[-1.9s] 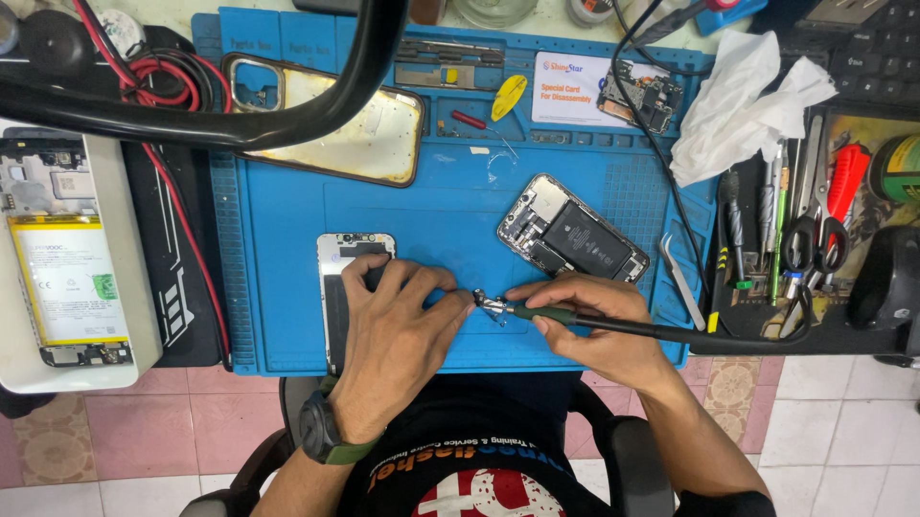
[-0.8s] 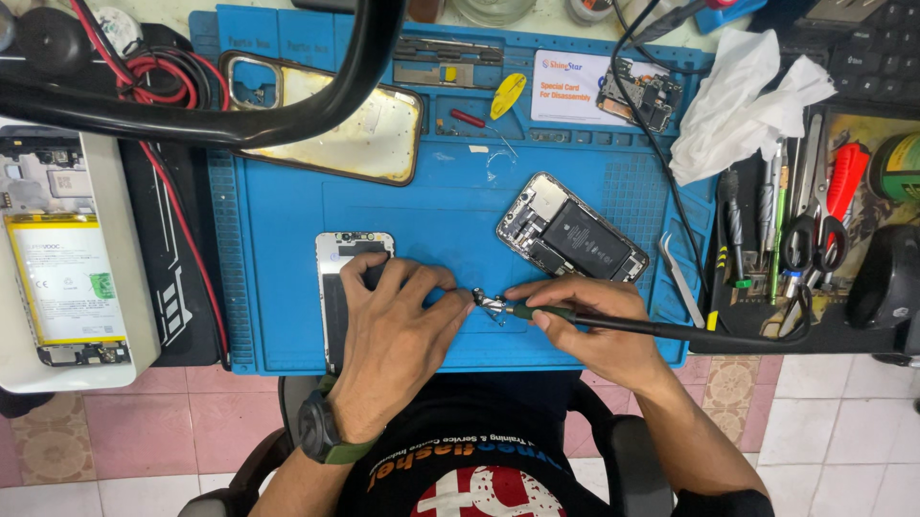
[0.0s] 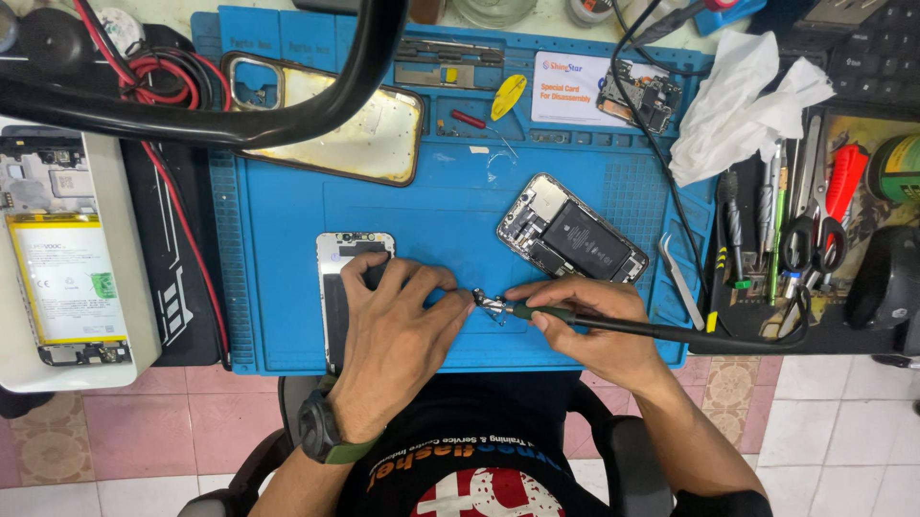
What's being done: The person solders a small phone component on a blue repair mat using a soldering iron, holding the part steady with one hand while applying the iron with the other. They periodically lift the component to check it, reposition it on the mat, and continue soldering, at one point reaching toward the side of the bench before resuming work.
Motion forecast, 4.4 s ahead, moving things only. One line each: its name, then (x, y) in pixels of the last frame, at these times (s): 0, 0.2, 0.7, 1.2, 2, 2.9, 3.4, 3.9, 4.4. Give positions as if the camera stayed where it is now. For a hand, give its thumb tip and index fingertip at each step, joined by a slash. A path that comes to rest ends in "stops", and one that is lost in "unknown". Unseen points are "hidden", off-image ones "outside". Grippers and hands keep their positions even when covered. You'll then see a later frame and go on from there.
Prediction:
green and black soldering iron: (597, 320) (597, 320) (598, 326) (592, 341) (589, 342) (589, 341) (590, 345) (592, 354) (587, 356)

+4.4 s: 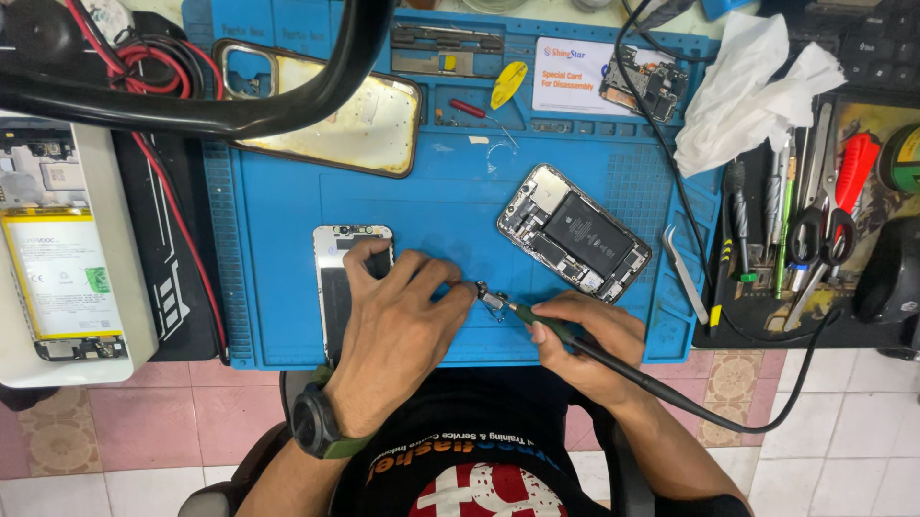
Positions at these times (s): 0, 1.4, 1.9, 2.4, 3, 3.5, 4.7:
left hand: (467, 306)/(467, 297) (455, 328)/(472, 301) stops
right hand: (532, 323)/(538, 306) (529, 323)/(538, 304) (527, 324)/(537, 307) (527, 328)/(537, 310) (529, 329)/(538, 313) (530, 329)/(537, 311) (561, 321)/(568, 303)

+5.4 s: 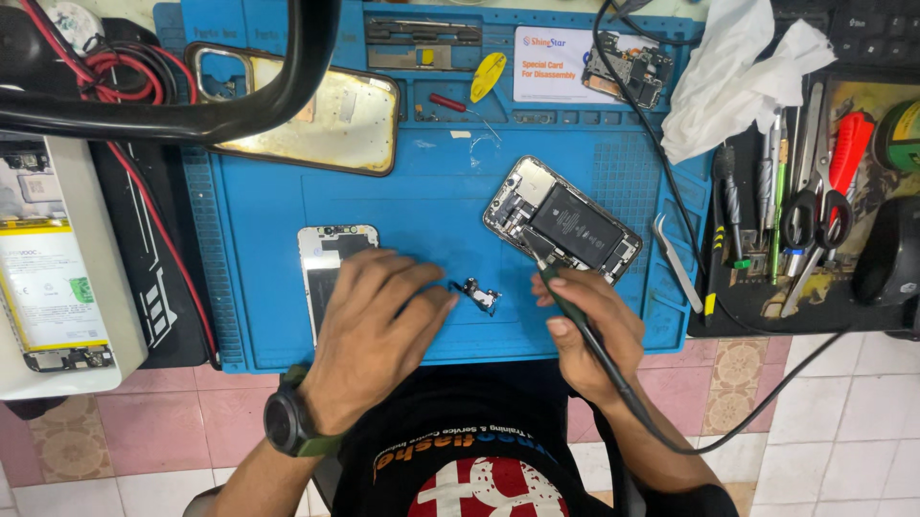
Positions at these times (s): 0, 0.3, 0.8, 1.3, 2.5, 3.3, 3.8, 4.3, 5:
green and black soldering iron: (588, 335) (556, 331) (601, 368) (566, 366) (556, 372) (556, 371) (564, 369) (573, 367) (529, 297)
small black flex cable component: (479, 296) (479, 296) (485, 275) (487, 278) (487, 282) (487, 283) (488, 282) (488, 281) (480, 277)
left hand: (449, 312)/(439, 300) (479, 334)/(456, 310) (487, 294)/(461, 273) (483, 287)/(474, 267) (485, 294)/(474, 281) (485, 295)/(472, 282) (485, 295)/(474, 280) (483, 294)/(472, 281) (473, 334)/(458, 333)
right hand: (549, 321)/(554, 281) (520, 312)/(515, 289) (592, 332)/(584, 282) (528, 324)/(539, 306) (518, 330)/(527, 313) (519, 330)/(526, 315) unknown

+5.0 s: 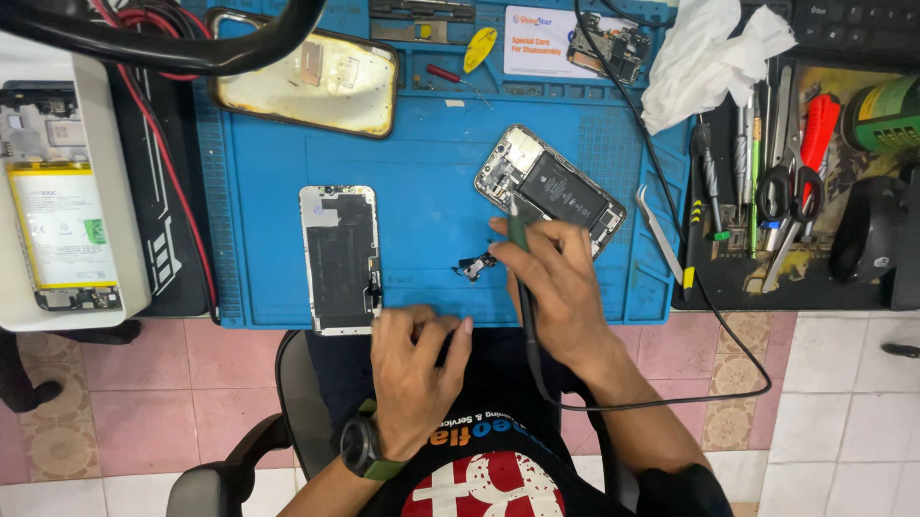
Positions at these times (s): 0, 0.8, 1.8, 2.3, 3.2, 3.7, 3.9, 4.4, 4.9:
green and black soldering iron: (523, 287) (609, 257) (631, 287) (636, 295) (821, 266) outside outside outside outside
small black flex cable component: (476, 264) (518, 240) (534, 284) (540, 293) (492, 270) (492, 246) (494, 252) (558, 268) (581, 287)
left hand: (469, 326)/(454, 324) (510, 290)/(494, 233) (527, 300)/(519, 288) (524, 305)/(519, 297) (477, 289)/(469, 278) (474, 270)/(467, 272) (478, 280)/(469, 283) (512, 300)/(511, 286) (547, 323)/(540, 315)
right hand: (506, 266)/(499, 248) (558, 231)/(598, 189) (571, 284)/(605, 218) (564, 286)/(605, 231) (805, 217)/(796, 161) outside outside outside outside

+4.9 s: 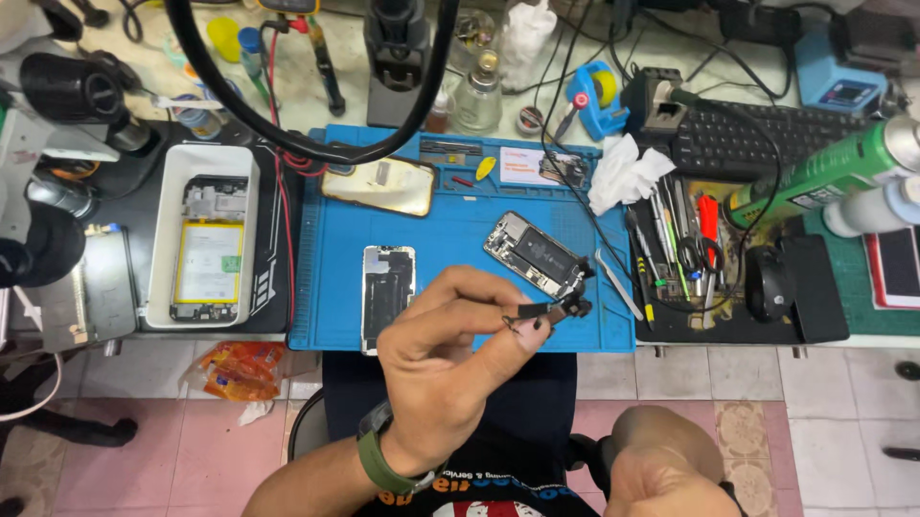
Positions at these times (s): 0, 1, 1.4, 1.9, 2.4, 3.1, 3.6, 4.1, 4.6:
small black flex cable component: (553, 309) (559, 368) (556, 366) (553, 372) (549, 372) (540, 336) (521, 352) (525, 361) (554, 378)
left hand: (534, 337)/(529, 330) (551, 392)/(542, 374) (548, 390)/(538, 371) (550, 393)/(537, 371) (549, 391)/(536, 373) (540, 365)/(528, 339) (526, 365)/(520, 344) (522, 368)/(513, 353) (534, 409)/(520, 356)
right hand: outside (580, 382)/(573, 358) (570, 377)/(563, 362) (568, 377)/(561, 364) (565, 380)/(560, 362) (551, 345)/(550, 332) (546, 360)/(554, 340) (543, 377)/(556, 353) (565, 388)/(587, 376)

